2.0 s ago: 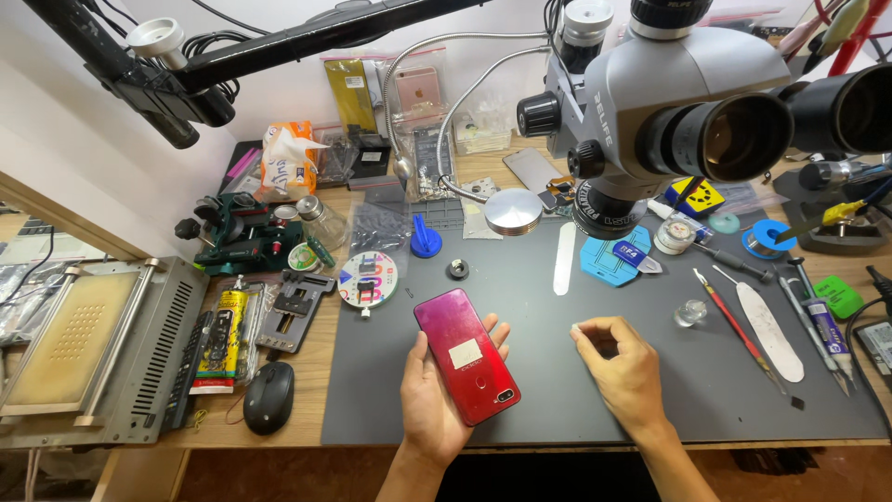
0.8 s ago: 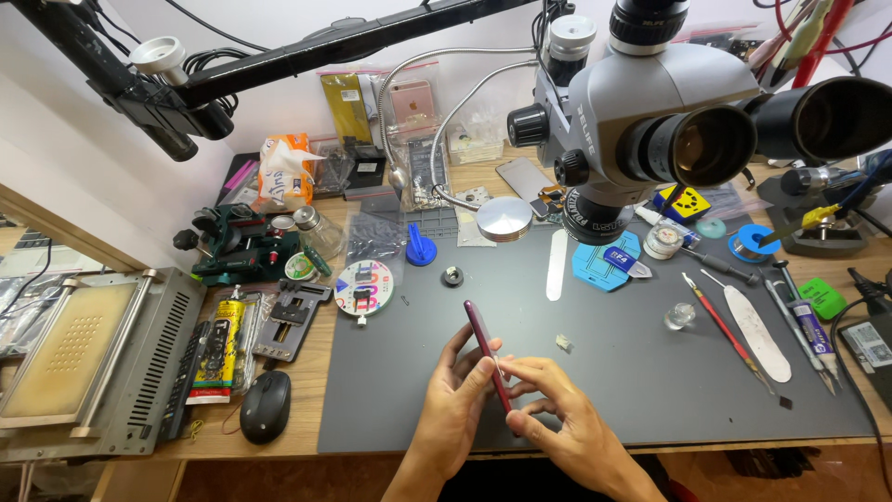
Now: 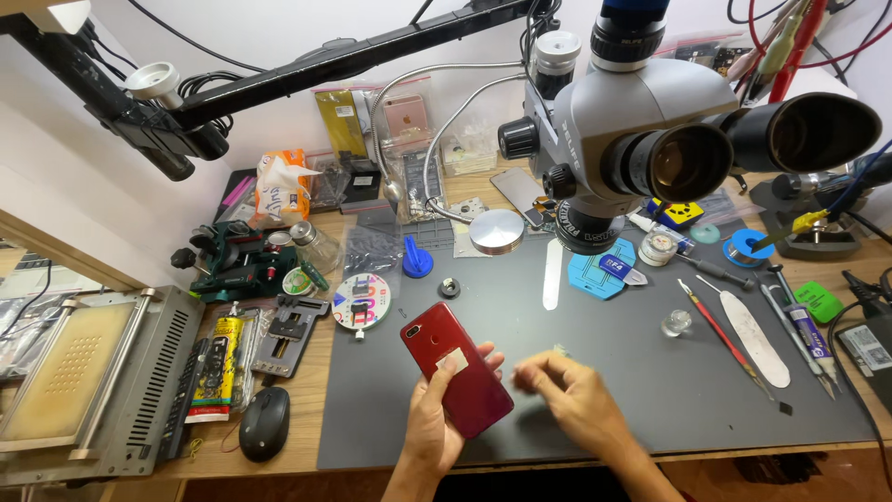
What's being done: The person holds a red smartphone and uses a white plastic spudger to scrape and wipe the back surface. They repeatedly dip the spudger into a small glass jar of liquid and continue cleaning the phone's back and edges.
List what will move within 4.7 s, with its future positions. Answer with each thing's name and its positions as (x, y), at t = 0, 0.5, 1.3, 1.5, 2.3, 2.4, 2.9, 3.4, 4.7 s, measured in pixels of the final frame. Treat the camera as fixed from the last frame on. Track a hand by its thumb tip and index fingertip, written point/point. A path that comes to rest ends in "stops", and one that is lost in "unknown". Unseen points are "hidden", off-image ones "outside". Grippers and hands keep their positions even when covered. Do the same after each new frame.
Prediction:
red smartphone: (456, 370) (465, 382) (464, 374) (466, 381) (465, 381) (466, 380) (465, 379) (463, 377) (474, 380)
white plastic spudger: (552, 275) (552, 275) (537, 269) (535, 267) (540, 279) (540, 278) (538, 277) (539, 276) (564, 384)
left hand: (454, 358)/(473, 344) (458, 368)/(478, 357) (465, 364)/(478, 355) (460, 364)/(475, 364) (458, 364)/(475, 367) (459, 364)/(474, 366) (458, 362)/(473, 364) (458, 361)/(473, 362) (477, 368)/(489, 361)
right hand: (526, 369)/(514, 379) (551, 308)/(541, 302) (531, 284)/(541, 250) (537, 285)/(529, 257) (545, 300)/(557, 271) (546, 299)/(553, 278) (547, 299)/(557, 283) (551, 300)/(555, 290) (546, 360)/(534, 363)

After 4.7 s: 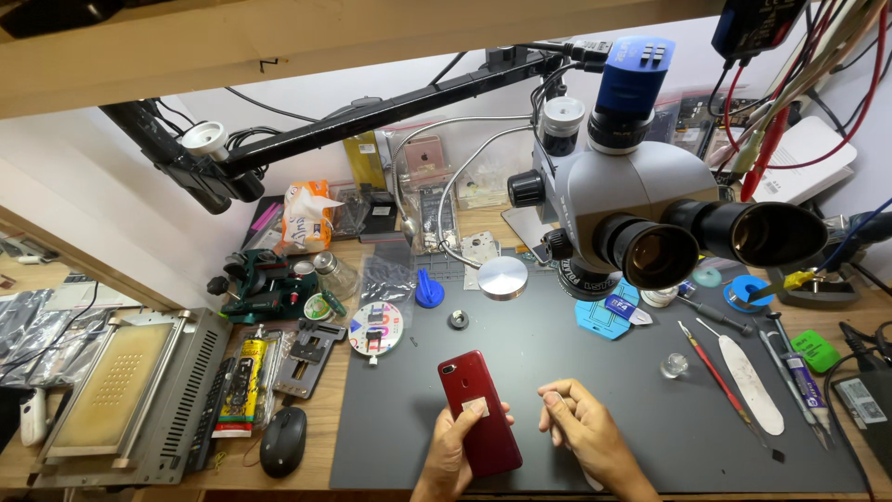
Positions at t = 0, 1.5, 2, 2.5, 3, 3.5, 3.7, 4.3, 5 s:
red smartphone: (479, 413) (482, 413) (485, 414) (484, 416) (482, 415) (479, 409) (480, 409) (481, 406) (464, 400)
white plastic spudger: (562, 424) (526, 417) (521, 401) (516, 393) (512, 412) (517, 435) (518, 435) (527, 431) (521, 404)
left hand: (482, 402)/(494, 395) (492, 408)/(500, 403) (495, 412)/(500, 404) (493, 401)/(493, 397) (489, 397)/(490, 398) (484, 389)/(490, 390) (486, 390)/(490, 390) (481, 387)/(488, 388) (469, 387)/(465, 373)
right hand: (548, 397)/(537, 399) (509, 398)/(506, 417) (505, 384)/(502, 400) (508, 389)/(530, 412) (509, 406)/(532, 427) (515, 430)/(541, 449) (517, 432)/(543, 451) (524, 427)/(538, 454) (522, 416)/(517, 405)

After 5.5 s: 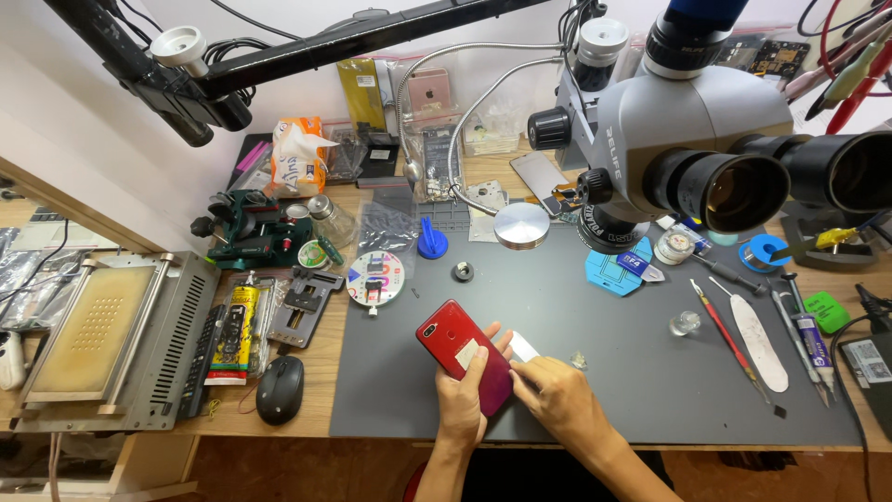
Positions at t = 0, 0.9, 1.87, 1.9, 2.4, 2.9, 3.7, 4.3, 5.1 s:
red smartphone: (468, 356) (465, 359) (475, 363) (476, 364) (475, 368) (484, 371) stops
white plastic spudger: (527, 351) (528, 350) (520, 345) (522, 348) (523, 349) (538, 360) (531, 372) (532, 370) (549, 402)
left hand: (484, 349)/(481, 325) (478, 348)/(474, 325) (473, 346)/(486, 352) (474, 347)/(486, 353) (474, 352)/(486, 353) (496, 357)/(504, 351) (500, 359)/(506, 346) (501, 358)/(511, 350) (499, 356)/(499, 358)
right hand: (515, 375)/(516, 376) (521, 371)/(512, 378) (516, 353)/(522, 344) (516, 352)/(523, 342) (519, 352)/(521, 342) (520, 328)/(510, 338) (508, 329)/(505, 341) (510, 332)/(509, 346) (516, 349)/(515, 362)

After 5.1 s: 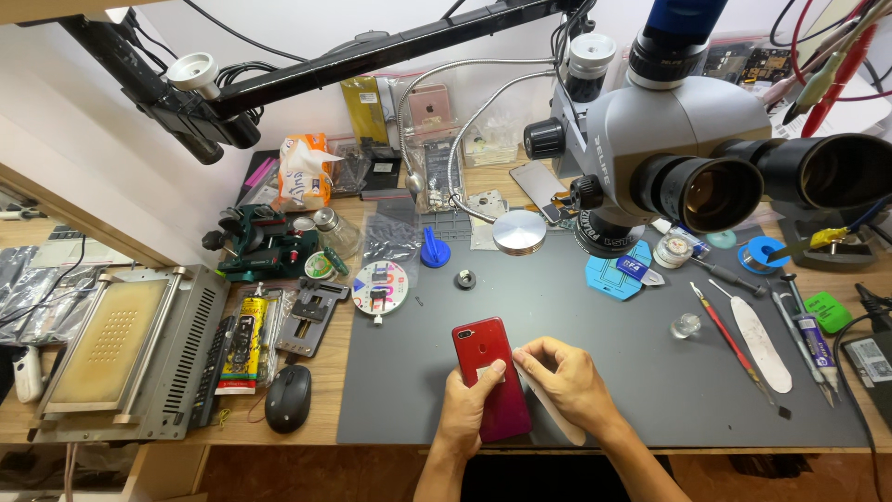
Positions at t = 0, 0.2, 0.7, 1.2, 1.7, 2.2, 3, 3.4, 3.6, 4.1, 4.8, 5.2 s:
red smartphone: (491, 378) (489, 377) (492, 364) (493, 353) (492, 356) (492, 357) (494, 356) (496, 356) (496, 355) (497, 353) (483, 356) (481, 353)
white plastic spudger: (551, 406) (552, 411) (542, 392) (548, 423) (552, 428) (549, 429) (539, 393) (539, 389) (539, 389) (541, 386) (563, 404) (553, 403)
left hand: (501, 362)/(500, 363) (496, 358)/(497, 358) (485, 349)/(508, 345) (500, 350)/(518, 336) (497, 354)/(514, 340) (493, 355)/(511, 338) (512, 365)/(520, 340) (516, 366)/(527, 345) (519, 366)/(533, 349) (521, 365)/(537, 348) (490, 365)/(501, 336) (458, 350)/(496, 326)
right hand: (517, 354)/(516, 366) (518, 363)/(517, 377) (530, 376)/(531, 394) (529, 374)/(516, 375) (525, 380)/(527, 402) (528, 382)/(516, 388) (534, 377)/(531, 398) (536, 374)/(521, 380) (537, 372)/(522, 380) (540, 369)/(531, 387) (562, 368)/(546, 377) (549, 372)/(534, 383)

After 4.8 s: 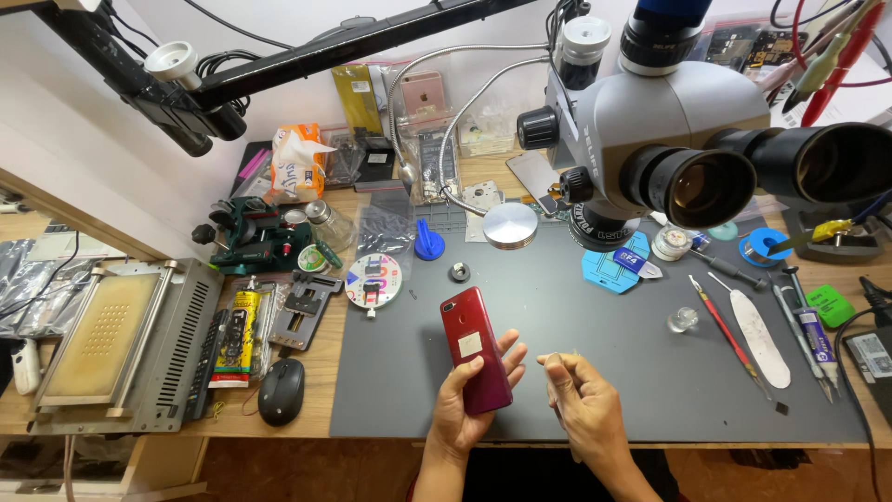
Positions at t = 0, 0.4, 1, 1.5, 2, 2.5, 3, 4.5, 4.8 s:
red smartphone: (475, 350) (472, 347) (468, 347) (468, 343) (505, 357) (485, 348) (482, 351) stops
white plastic spudger: (555, 399) (544, 398) (546, 373) (555, 409) (557, 353) (549, 375) (527, 351) (540, 392) (541, 400)
left hand: (481, 360)/(493, 330) (449, 345)/(488, 320) (439, 345)/(479, 319) (461, 367)/(450, 315) (431, 365)/(477, 338) (466, 342)/(486, 322) (450, 342)/(489, 327) (461, 345)/(483, 343) (456, 343)/(479, 339)
right hand: (554, 363)/(539, 371) (540, 367)/(525, 378) (545, 367)/(531, 342) (536, 373)/(530, 351) (538, 323)/(530, 309) (524, 334)/(524, 347) (517, 334)/(510, 344) (509, 343)/(514, 360) (510, 354)/(515, 371)

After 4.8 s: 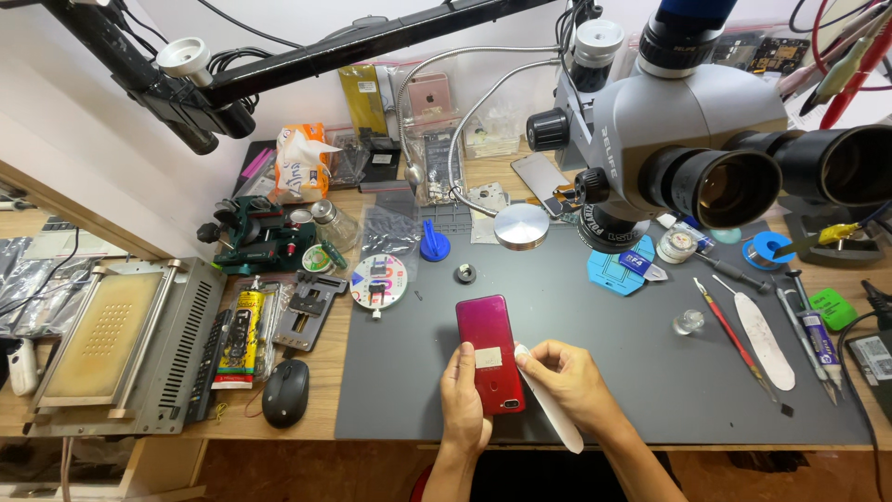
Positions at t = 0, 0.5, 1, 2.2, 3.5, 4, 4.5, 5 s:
white plastic spudger: (551, 402) (558, 424) (547, 410) (547, 417) (545, 412) (547, 411) (547, 411) (549, 427)
small clear glass bottle: (689, 322) (689, 322) (689, 322) (689, 322) (565, 361) (568, 360) (583, 325) (583, 325)
left hand: (465, 344)/(487, 340) (462, 340)/(488, 332) (491, 347)/(482, 324) (486, 345)/(477, 325) (479, 347)/(474, 320) (480, 347)/(473, 320) (473, 345)/(472, 319) (445, 348)/(487, 332)
right hand: (519, 355)/(523, 372) (523, 377)/(529, 396) (524, 374)/(530, 399) (621, 351)/(615, 338) (561, 377)/(543, 358) (564, 376)/(545, 359) (582, 343)/(605, 306) (526, 380)/(522, 385)

